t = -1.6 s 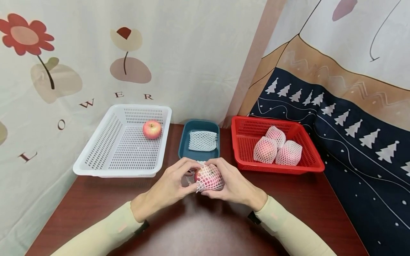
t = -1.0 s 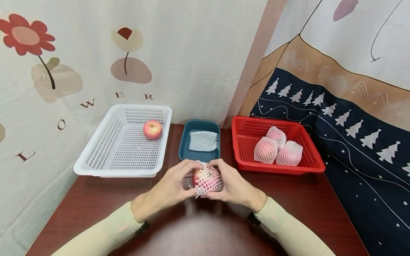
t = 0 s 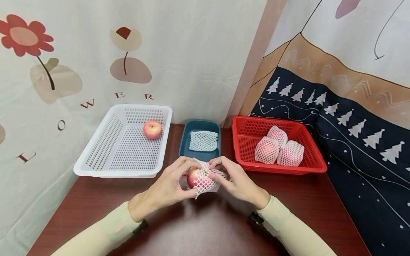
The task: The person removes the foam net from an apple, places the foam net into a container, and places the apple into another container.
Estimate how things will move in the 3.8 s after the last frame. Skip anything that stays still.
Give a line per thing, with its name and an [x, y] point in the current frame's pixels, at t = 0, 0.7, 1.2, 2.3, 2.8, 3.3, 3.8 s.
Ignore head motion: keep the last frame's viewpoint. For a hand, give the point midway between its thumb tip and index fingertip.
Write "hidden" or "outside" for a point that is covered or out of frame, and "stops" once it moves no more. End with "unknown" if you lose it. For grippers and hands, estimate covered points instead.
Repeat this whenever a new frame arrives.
red apple: [200, 178] [200, 180] [200, 180] [195, 178] [196, 179] [192, 176] [192, 173]

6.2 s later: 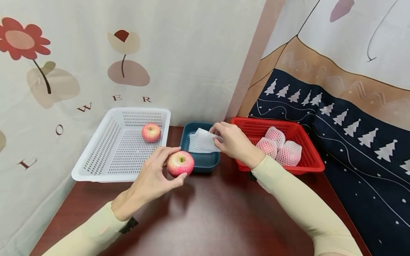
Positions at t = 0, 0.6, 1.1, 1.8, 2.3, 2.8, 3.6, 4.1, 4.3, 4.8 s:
red apple: [181, 164] [182, 163] [179, 159] [172, 147] [163, 140] [157, 137] [149, 133] [146, 134] [145, 136] [143, 142]
white foam net: [206, 141] [202, 141] [200, 144] [196, 153] [197, 152] [201, 154] [207, 155] stops
left hand: [177, 163] [178, 162] [175, 158] [167, 145] [158, 138] [153, 134] [143, 131] [139, 133] [138, 134] [136, 142]
right hand: [206, 137] [198, 135] [194, 137] [195, 157] [197, 154] [201, 154] [214, 150] [225, 149] [228, 149] [235, 148]

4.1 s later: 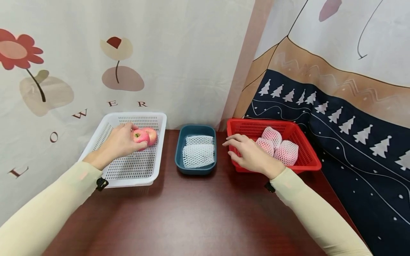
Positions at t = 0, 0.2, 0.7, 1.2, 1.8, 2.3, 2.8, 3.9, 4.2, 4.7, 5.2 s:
red apple: [140, 138] [140, 140] [137, 146] [133, 156] stops
left hand: [135, 137] [134, 138] [132, 146] [134, 149] [133, 145] [144, 141] [162, 144] [193, 153] [202, 156] [212, 158] [223, 161]
right hand: [221, 151] [224, 151] [230, 149] [235, 147] [241, 145] [244, 144] [248, 143] [248, 139] [248, 139] [247, 145] [248, 148]

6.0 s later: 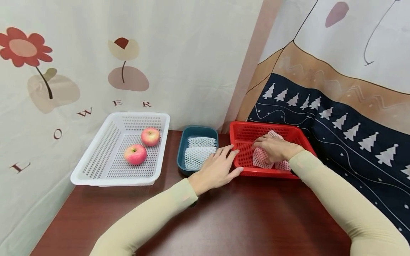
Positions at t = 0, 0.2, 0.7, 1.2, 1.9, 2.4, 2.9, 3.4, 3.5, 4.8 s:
red apple: [262, 157] [262, 157] [262, 157] [262, 157] [263, 158] [261, 157] [258, 152] [256, 148] [256, 148] [251, 149]
white foam net: [261, 158] [261, 158] [261, 158] [261, 158] [262, 159] [260, 158] [256, 152] [254, 148] [254, 148] [248, 149]
left hand: [235, 160] [235, 158] [235, 155] [235, 156] [235, 156] [235, 156] [235, 156] [235, 156] [235, 156] [223, 154]
right hand: [253, 157] [254, 159] [255, 159] [255, 160] [258, 158] [256, 157] [252, 150] [249, 146] [248, 145] [242, 142]

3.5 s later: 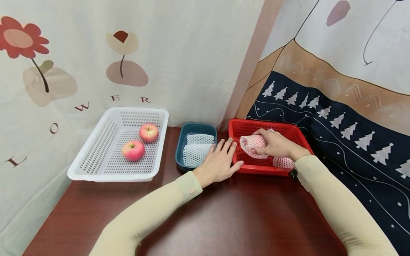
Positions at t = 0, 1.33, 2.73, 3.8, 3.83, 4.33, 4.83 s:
red apple: [256, 146] [250, 146] [236, 160] [214, 186] [213, 187] [209, 193] [211, 188]
white foam net: [254, 146] [248, 146] [234, 160] [212, 186] [211, 187] [207, 193] [208, 188]
left hand: [234, 153] [222, 152] [200, 159] [186, 167] [185, 168] [183, 174] [185, 181]
right hand: [247, 143] [242, 140] [229, 155] [205, 180] [205, 181] [200, 186] [203, 180]

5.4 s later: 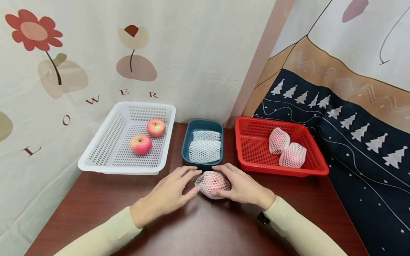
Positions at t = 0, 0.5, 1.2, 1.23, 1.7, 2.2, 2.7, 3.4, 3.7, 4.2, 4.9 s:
red apple: [215, 184] [214, 184] [213, 182] [213, 182] [213, 184] [210, 183] [208, 182] [204, 177] [201, 175] [199, 172] [196, 169]
left hand: [195, 180] [196, 183] [196, 179] [196, 179] [200, 182] [200, 181] [200, 182] [199, 176] [198, 174] [198, 172] [193, 169]
right hand: [207, 181] [204, 186] [204, 184] [204, 184] [203, 184] [206, 183] [207, 183] [210, 177] stops

